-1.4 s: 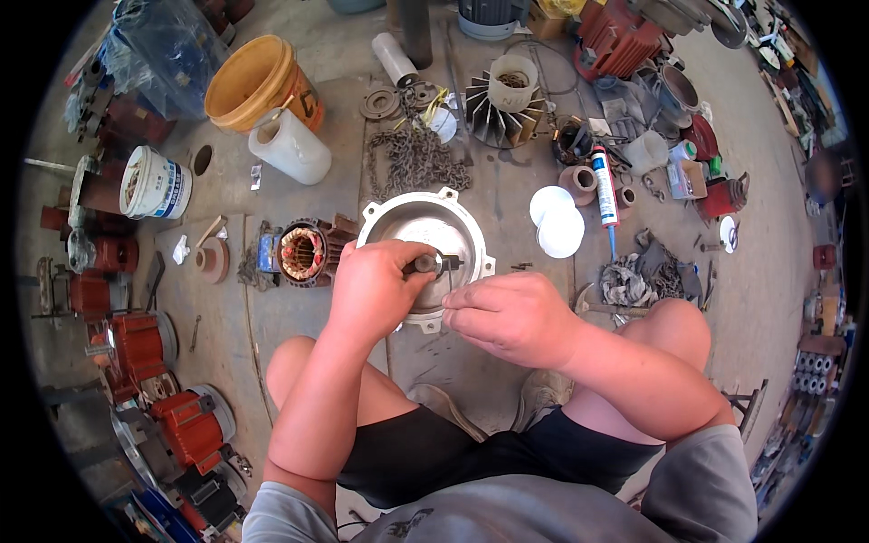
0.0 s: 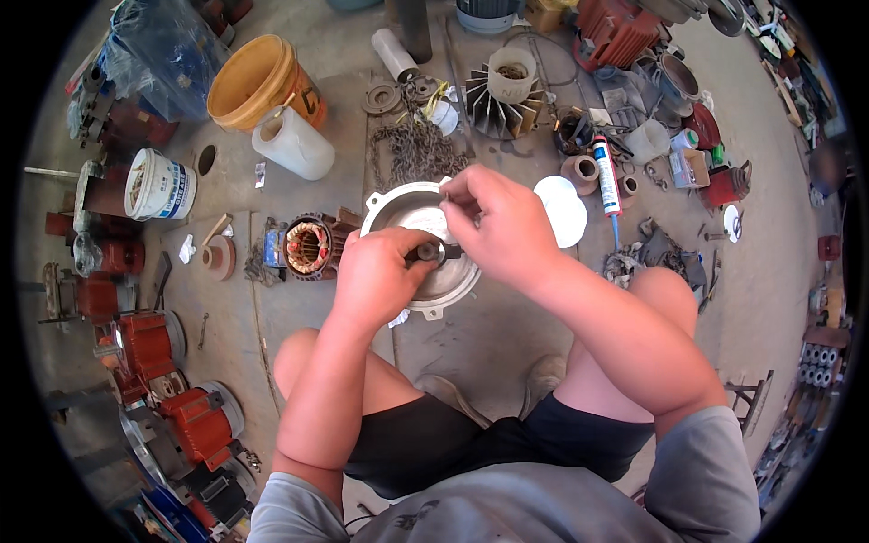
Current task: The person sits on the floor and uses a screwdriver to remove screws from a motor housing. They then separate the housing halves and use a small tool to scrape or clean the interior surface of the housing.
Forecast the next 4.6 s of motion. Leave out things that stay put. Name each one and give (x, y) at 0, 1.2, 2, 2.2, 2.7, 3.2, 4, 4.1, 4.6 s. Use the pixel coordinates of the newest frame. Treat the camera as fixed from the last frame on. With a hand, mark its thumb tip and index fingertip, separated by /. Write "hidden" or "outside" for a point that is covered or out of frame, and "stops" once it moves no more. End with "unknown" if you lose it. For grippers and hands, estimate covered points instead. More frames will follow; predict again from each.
small metal hex key: (447, 231) (444, 261) (443, 237) (440, 231) (451, 263) (447, 262) (442, 242) (436, 255) (447, 268)
right hand: (446, 210)/(453, 201) (459, 290)/(456, 280) (435, 210)/(441, 193) (438, 212)/(443, 199) (471, 301)/(465, 295) (463, 302)/(458, 294) (444, 229)/(450, 215) (447, 244)/(450, 231) (470, 315)/(457, 307)

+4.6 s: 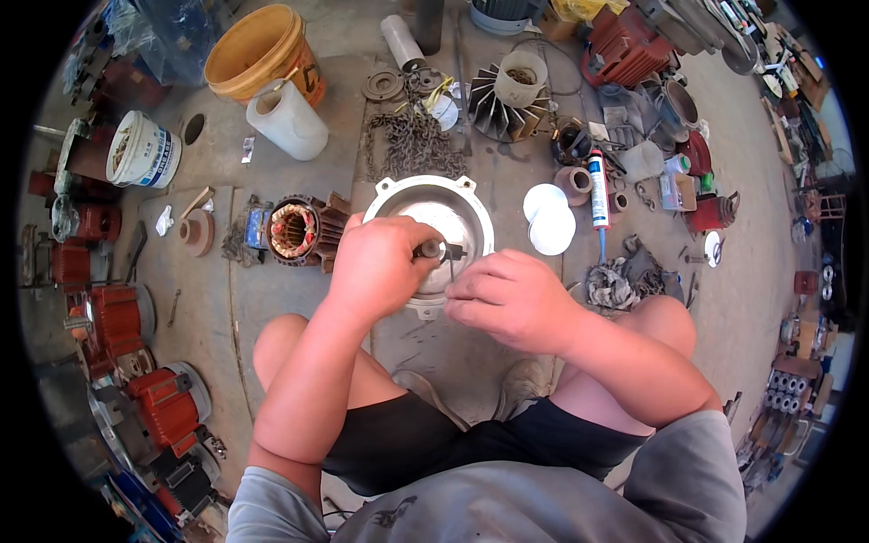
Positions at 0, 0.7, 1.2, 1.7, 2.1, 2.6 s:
small metal hex key: (451, 267) (452, 258) (458, 243) (460, 236) (454, 238) hidden
left hand: (431, 263)/(433, 244) (428, 262)/(433, 242) (429, 261)/(430, 233) (426, 261)/(429, 234) (422, 261)/(424, 234) (412, 258)/(407, 238)
right hand: (469, 317)/(458, 309) (469, 287)/(469, 277) (463, 239)/(474, 228) (462, 219)/(471, 207) (454, 219)/(459, 208) (436, 233)/(445, 225)

